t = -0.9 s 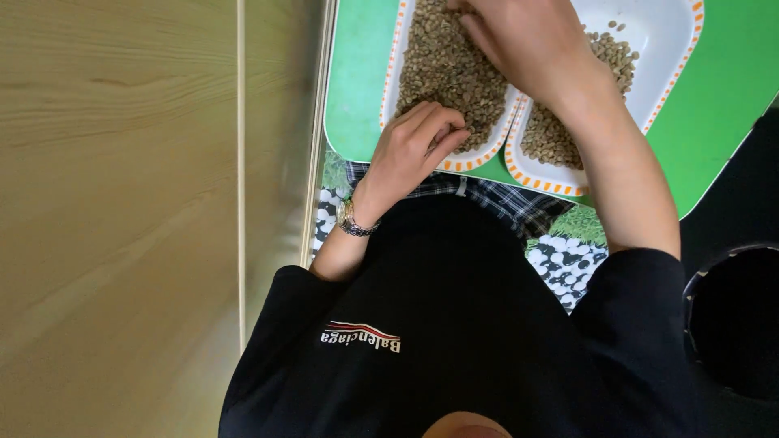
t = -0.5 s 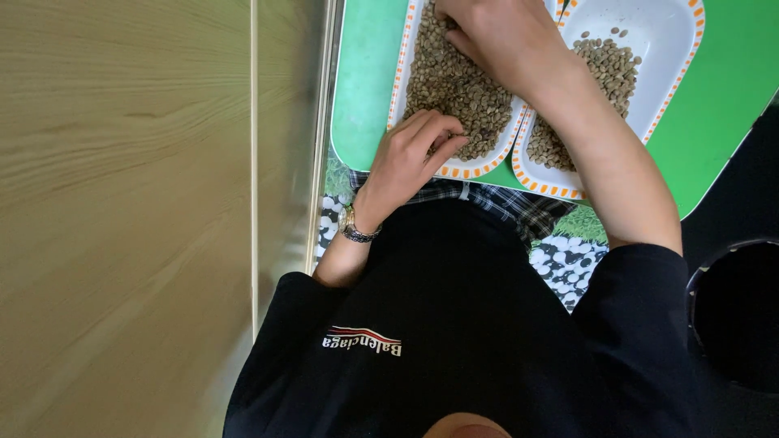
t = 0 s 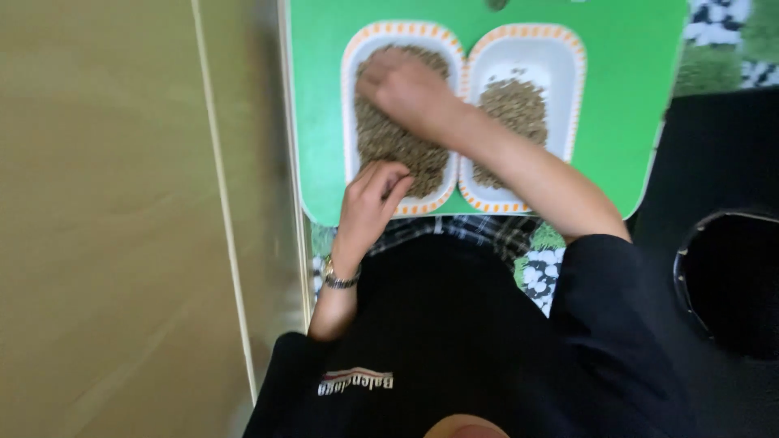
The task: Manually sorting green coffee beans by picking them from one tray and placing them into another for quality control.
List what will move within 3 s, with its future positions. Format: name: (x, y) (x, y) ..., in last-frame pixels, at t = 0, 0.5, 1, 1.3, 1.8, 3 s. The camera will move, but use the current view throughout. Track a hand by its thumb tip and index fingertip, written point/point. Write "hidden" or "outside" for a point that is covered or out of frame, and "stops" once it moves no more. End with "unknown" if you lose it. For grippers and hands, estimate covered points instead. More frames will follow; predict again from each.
green coffee bean: hidden hidden (474, 166) (525, 166) (538, 167) (536, 150)
left hand: (408, 182)/(404, 175) (409, 182)/(405, 174) (470, 175)/(484, 169) (514, 167)/(542, 163) (539, 171)/(558, 163) (537, 157)/(544, 146)
right hand: (378, 90)/(370, 85) (405, 113)/(403, 104) (476, 173)/(474, 166) (520, 173)/(517, 169) (528, 174)/(526, 172) (535, 152)/(534, 154)

